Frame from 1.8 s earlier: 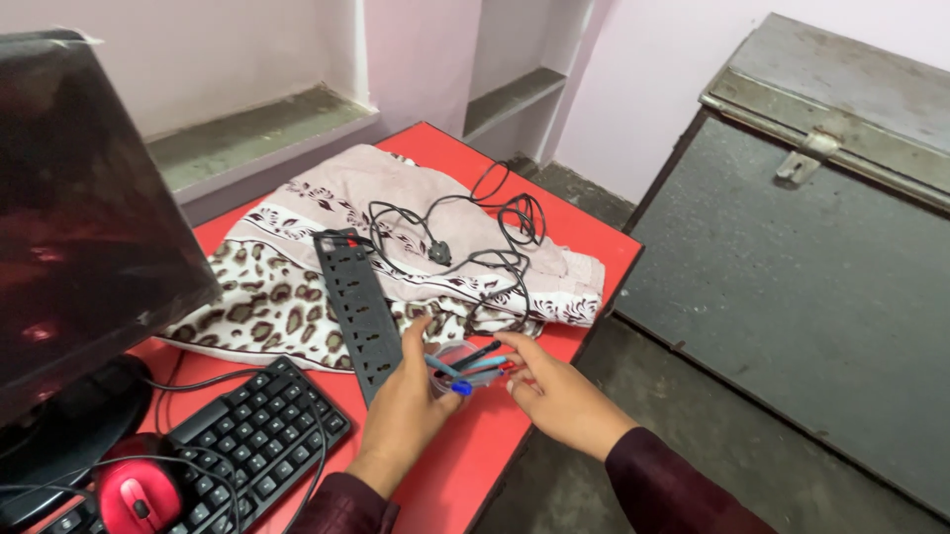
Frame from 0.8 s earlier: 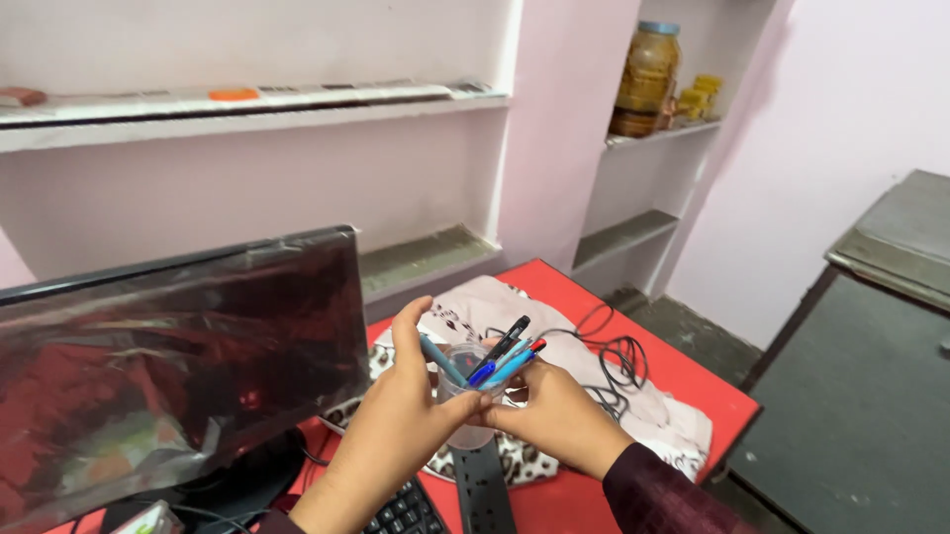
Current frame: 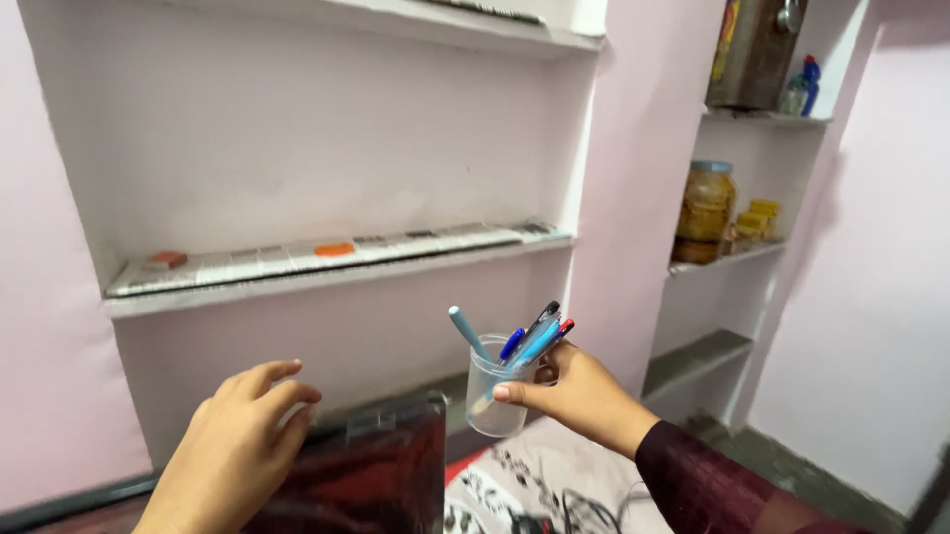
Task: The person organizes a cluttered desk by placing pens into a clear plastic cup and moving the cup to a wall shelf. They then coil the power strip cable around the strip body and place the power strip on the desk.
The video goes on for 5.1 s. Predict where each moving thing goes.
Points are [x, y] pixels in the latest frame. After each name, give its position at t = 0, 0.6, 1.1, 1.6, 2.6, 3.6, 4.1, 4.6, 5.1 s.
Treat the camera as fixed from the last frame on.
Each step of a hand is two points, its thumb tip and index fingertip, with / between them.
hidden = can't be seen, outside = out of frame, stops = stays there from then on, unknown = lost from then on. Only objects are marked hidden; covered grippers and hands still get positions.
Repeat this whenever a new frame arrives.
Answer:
clear plastic cup with pens: [500, 389] [439, 243] [429, 238] [423, 238] [426, 244] [418, 238] stops
left hand: [312, 411]/[314, 389] [282, 332]/[280, 322] [274, 310]/[277, 289] [285, 281]/[291, 256] [277, 269]/[287, 259] [271, 275]/[278, 271] [228, 320]/[236, 319] outside/[137, 516] outside
right hand: [503, 392]/[516, 355] [436, 247]/[449, 231] [420, 237]/[437, 223] [414, 235]/[432, 220] [420, 252]/[449, 230] [431, 260]/[446, 216] [403, 347]/[389, 321] outside/[376, 523] outside

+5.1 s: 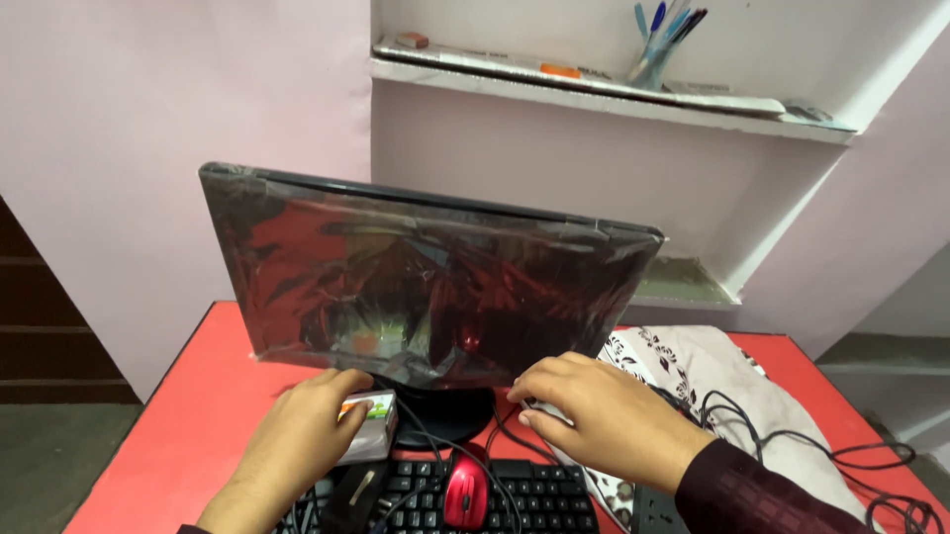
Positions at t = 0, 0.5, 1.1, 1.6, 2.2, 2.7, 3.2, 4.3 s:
small clear plastic box: [367, 423] [357, 431] [360, 426] [423, 400] [539, 411] [585, 388] [630, 347] [791, 188]
left hand: [362, 408]/[362, 383] [390, 476]/[379, 387] [368, 459]/[384, 390] [421, 432]/[422, 364] [526, 424]/[527, 338] [542, 398]/[538, 332] [536, 401]/[536, 343] [649, 319]/[679, 322]
right hand: [525, 423]/[517, 403] [525, 453]/[520, 438] [542, 456]/[530, 433] [585, 405]/[563, 359] [589, 446]/[568, 369] [617, 442]/[620, 356] [660, 402]/[671, 352] [809, 244]/[830, 207]

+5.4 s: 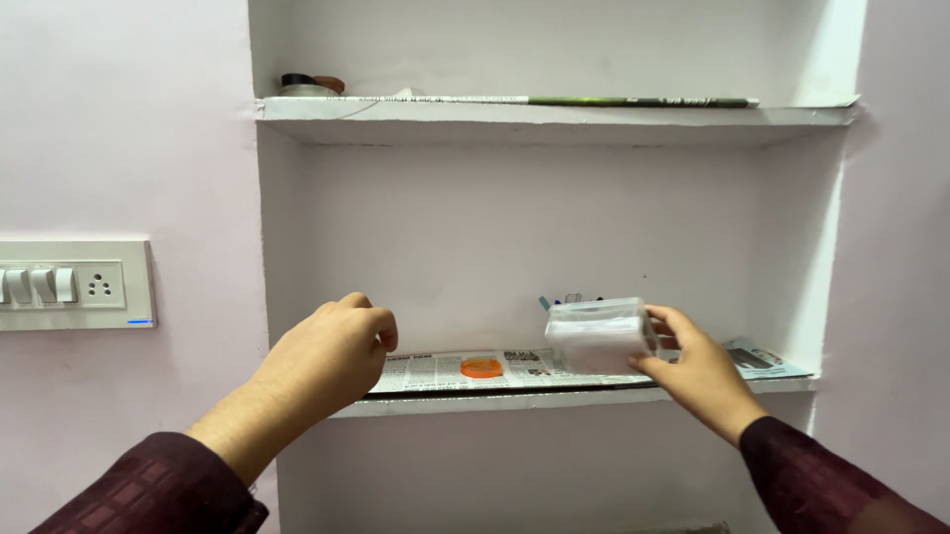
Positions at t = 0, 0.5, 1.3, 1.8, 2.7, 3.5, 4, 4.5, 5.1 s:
small clear plastic box: [600, 335] [539, 341] [516, 347] [532, 341] stops
left hand: [365, 340]/[383, 349] [371, 349]/[385, 358] [373, 368]/[380, 377] [359, 394]/[371, 396] outside outside outside outside outside
right hand: [626, 355]/[642, 311] [565, 358]/[553, 313] [544, 386]/[534, 339] [558, 405]/[537, 391] outside outside outside outside outside

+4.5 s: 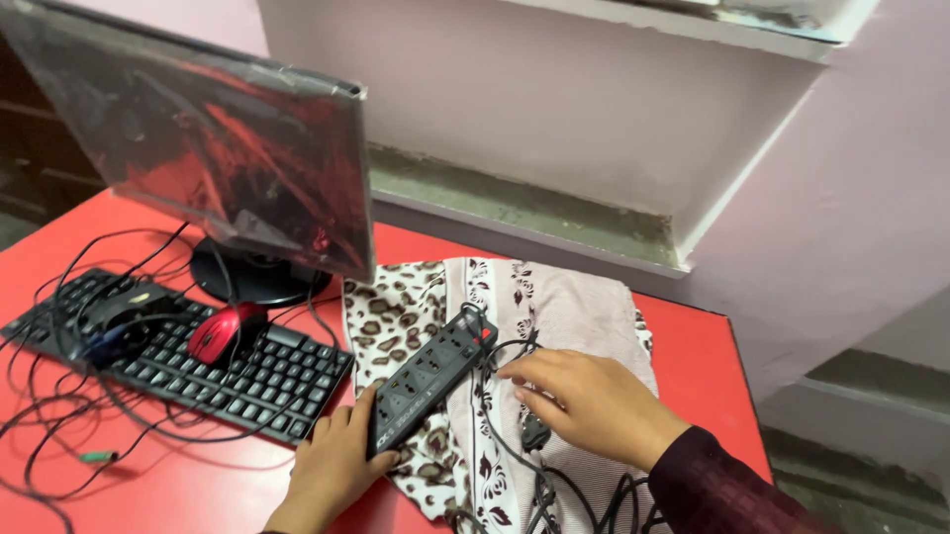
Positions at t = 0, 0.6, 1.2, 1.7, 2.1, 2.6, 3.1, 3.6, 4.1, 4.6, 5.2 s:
black power strip with cable: [419, 386] [406, 386] [411, 404] [376, 366] [460, 314] [448, 308] [417, 324] [438, 319] [450, 335] [389, 322] [225, 251]
left hand: [399, 461]/[369, 385] [387, 457]/[370, 376] [389, 464]/[361, 429] [312, 478]/[266, 374] [389, 480]/[349, 330] [374, 425]/[352, 256] [290, 395]/[357, 258] [325, 406]/[403, 264] [302, 406]/[381, 267] [256, 414]/[325, 300] [118, 340]/[168, 184]
right hand: [524, 394]/[509, 377] [460, 415]/[420, 366] [466, 427]/[433, 386] [530, 361]/[543, 286] [585, 296]/[603, 222] [695, 251]/[661, 215] [685, 286]/[654, 257] [658, 293]/[643, 255] [639, 346]/[644, 308] [697, 256]/[664, 263] [614, 431]/[591, 404]

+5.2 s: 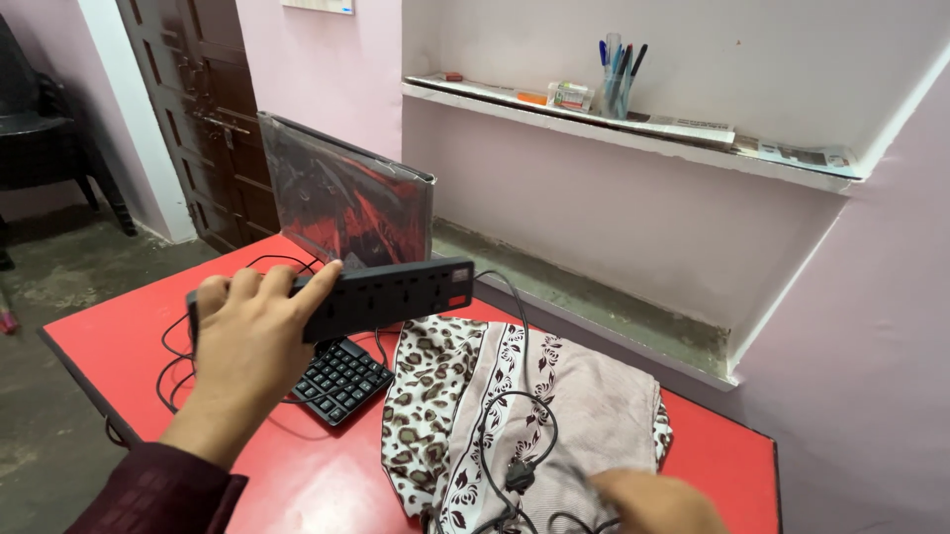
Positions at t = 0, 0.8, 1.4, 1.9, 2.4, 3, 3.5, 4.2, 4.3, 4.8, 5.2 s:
black power strip with cable: [349, 301] [493, 295] [597, 219] [731, 235] [642, 324] [599, 399] [628, 351] [620, 339] [625, 346] [581, 408] [560, 436]
left hand: [293, 338]/[333, 266] [424, 284]/[517, 243] outside/[589, 526] [433, 397]/[425, 394] [425, 342]/[425, 348] [473, 369]/[460, 360] [558, 386]/[552, 377] [484, 437]/[504, 440] [484, 426]/[508, 415] [501, 402]/[524, 445] [492, 402]/[511, 443]
right hand: [614, 509]/[596, 480] [543, 358]/[559, 316] [636, 285]/[626, 255] [746, 285]/[730, 259] [713, 397]/[718, 322] [684, 431]/[644, 360] [655, 396]/[659, 327] [662, 353]/[649, 344] [670, 352]/[644, 365] [599, 426]/[545, 434] [560, 492]/[522, 466]

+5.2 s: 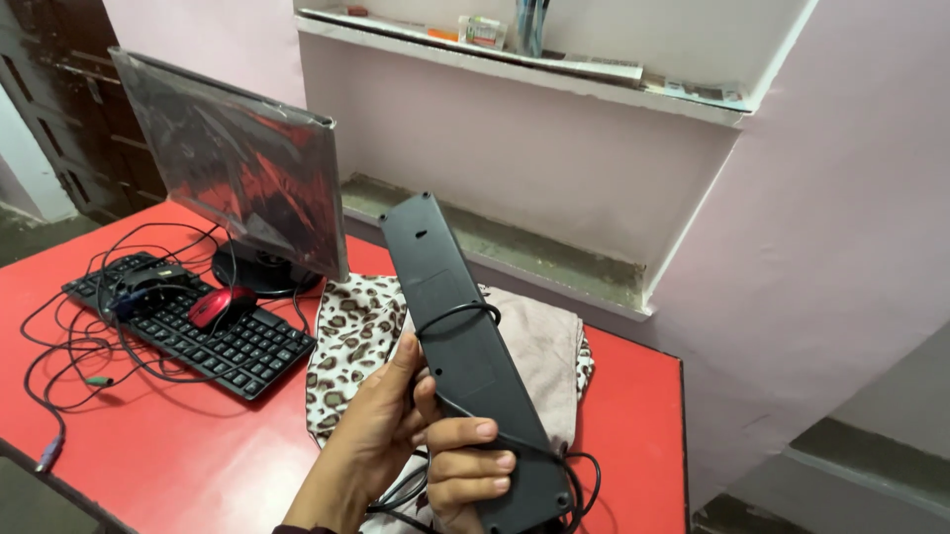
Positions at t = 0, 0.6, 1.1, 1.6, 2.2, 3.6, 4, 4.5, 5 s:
black power strip with cable: [472, 360] [402, 347] [465, 344] [507, 324] [510, 332] [470, 372] [481, 366] [491, 370] [449, 358]
left hand: [405, 334]/[425, 372] [365, 333]/[386, 368] [464, 360]/[461, 356] [437, 401]/[411, 430] [358, 390]/[372, 381] [410, 391]/[438, 393] [429, 367]/[463, 382] [439, 373]/[475, 355] [406, 366]/[426, 368]
right hand: [471, 412]/[431, 391] [523, 384]/[500, 367] [473, 446]/[503, 349] [494, 408]/[505, 342] [513, 402]/[480, 368] [519, 396]/[424, 379] [494, 400]/[451, 372] [506, 433]/[476, 419] [509, 411]/[471, 427]

